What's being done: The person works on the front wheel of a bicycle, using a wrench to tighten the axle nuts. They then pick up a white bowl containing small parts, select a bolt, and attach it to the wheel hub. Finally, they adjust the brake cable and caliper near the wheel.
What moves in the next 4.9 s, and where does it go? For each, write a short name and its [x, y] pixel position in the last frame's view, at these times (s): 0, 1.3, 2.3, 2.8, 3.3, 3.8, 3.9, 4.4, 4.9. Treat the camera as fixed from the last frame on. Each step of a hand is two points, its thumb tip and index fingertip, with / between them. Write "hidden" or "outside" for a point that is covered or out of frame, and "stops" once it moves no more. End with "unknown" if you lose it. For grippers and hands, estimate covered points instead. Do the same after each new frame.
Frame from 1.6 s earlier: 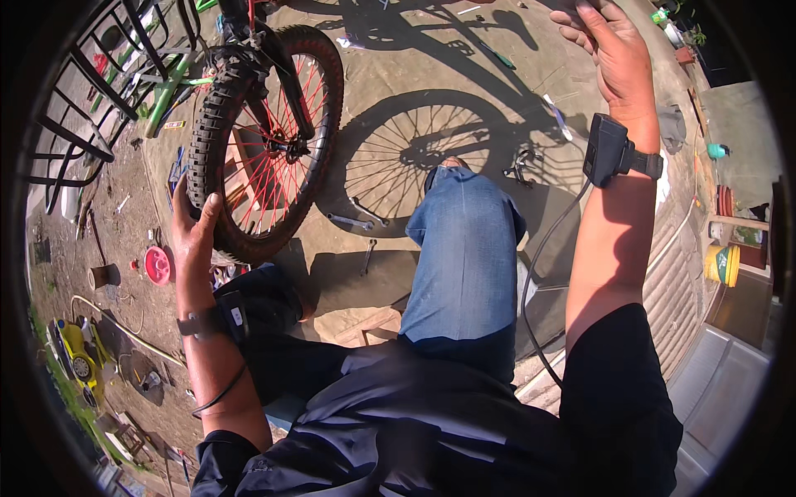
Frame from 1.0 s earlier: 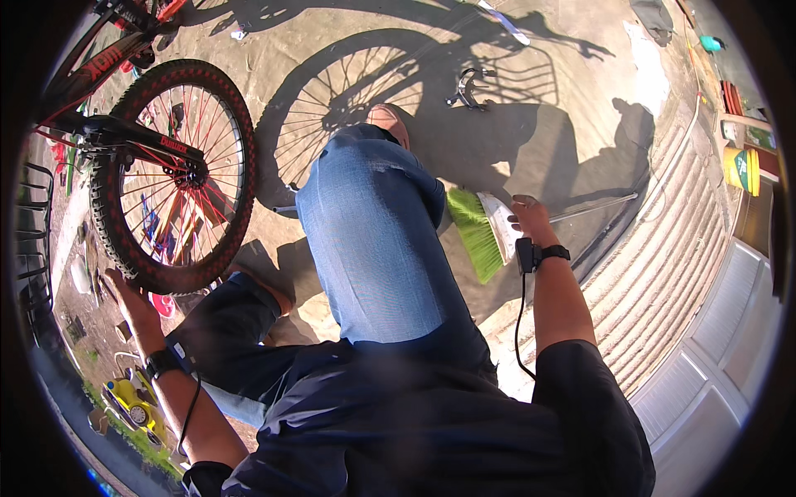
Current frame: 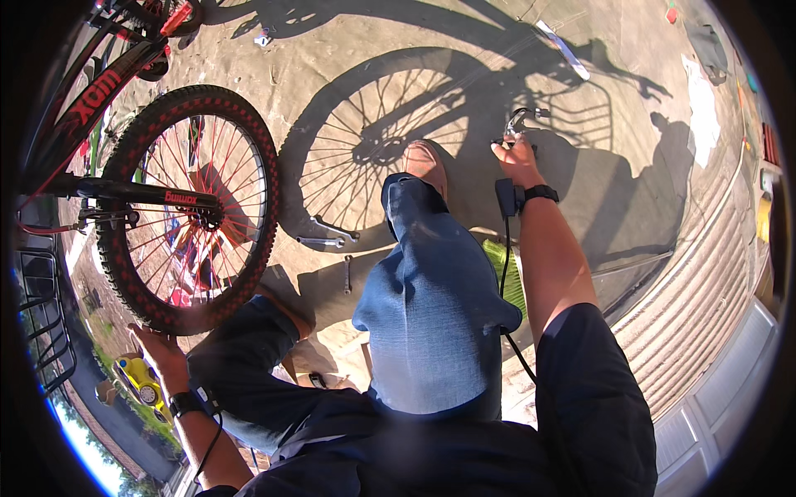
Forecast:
black bicycle brake caliper: [515, 125] [324, 85] [159, 491] [164, 495] [170, 489] [175, 486] stops
small metal cable clamp bolt: hidden hidden [205, 464] [213, 470] [217, 466] [223, 465] [225, 467] [227, 459] [225, 460]
left hand: [129, 328]/[144, 315] [169, 361]/[175, 347] [205, 479]/[191, 465] [218, 479]/[207, 468] [223, 476]/[209, 466] [230, 469]/[219, 462] [230, 470]/[220, 463] [231, 463]/[222, 453] [233, 467]/[223, 455]
right hand: [492, 143]/[505, 138] [490, 25]/[372, 35] [171, 468]/[159, 438] [177, 475]/[168, 453] [182, 466]/[173, 442] [191, 458]/[190, 443] stops

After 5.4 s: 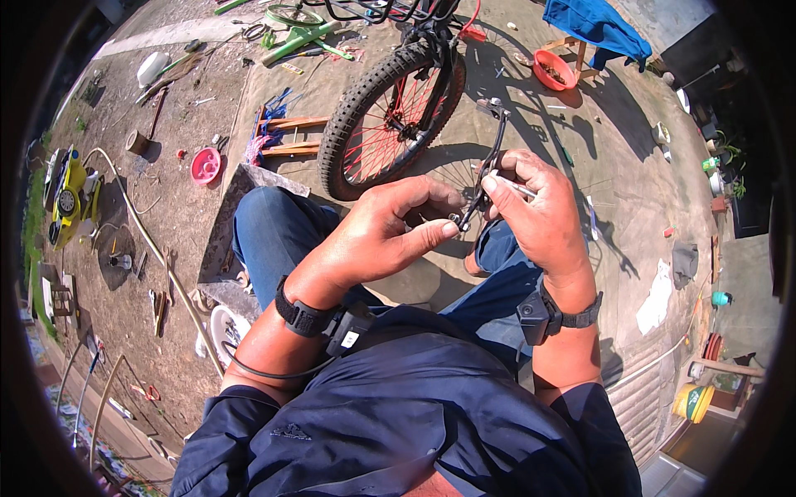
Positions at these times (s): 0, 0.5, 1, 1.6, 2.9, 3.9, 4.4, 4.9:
right hand: [492, 178]/[491, 178] [488, 184]/[489, 178] [485, 184]/[484, 182] [483, 181]/[485, 182] [481, 185]/[483, 182] [479, 184]/[480, 182] [478, 185]/[477, 183] [482, 194]/[484, 186]

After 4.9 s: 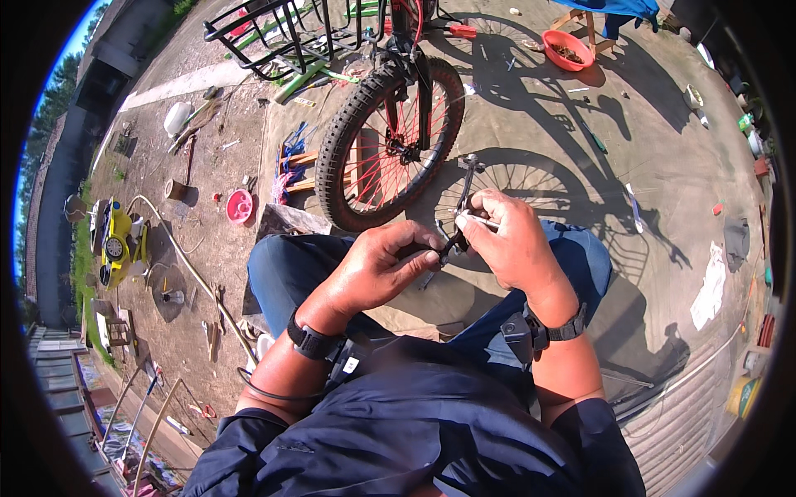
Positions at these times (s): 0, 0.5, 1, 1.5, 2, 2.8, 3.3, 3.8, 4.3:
black bicycle brake caliper: [464, 203] [500, 195] [501, 198] [500, 198] [499, 197] [473, 209] [409, 197] stops
red brake cable: [415, 21] [415, 21] [415, 21] [415, 21] [415, 21] [415, 21] [416, 23] [420, 16] [427, 9]
small metal cable clamp bolt: [439, 252] hidden hidden hidden [434, 210] [394, 188] [392, 178] [393, 178] hidden
left hand: [436, 258]/[438, 249] [472, 248]/[470, 238] [476, 243]/[471, 232] [479, 240]/[466, 233] [432, 201]/[430, 206] [387, 181]/[389, 181] [385, 178]/[390, 176] [387, 179]/[391, 178] [376, 158]/[386, 158]
right hand: [466, 223]/[471, 211] [503, 216]/[504, 207] [504, 215]/[504, 211] [501, 216]/[501, 211] [497, 210]/[499, 209] [482, 213]/[489, 207] [440, 48]/[448, 46] [446, 38]/[443, 43] [463, 33]/[458, 39]

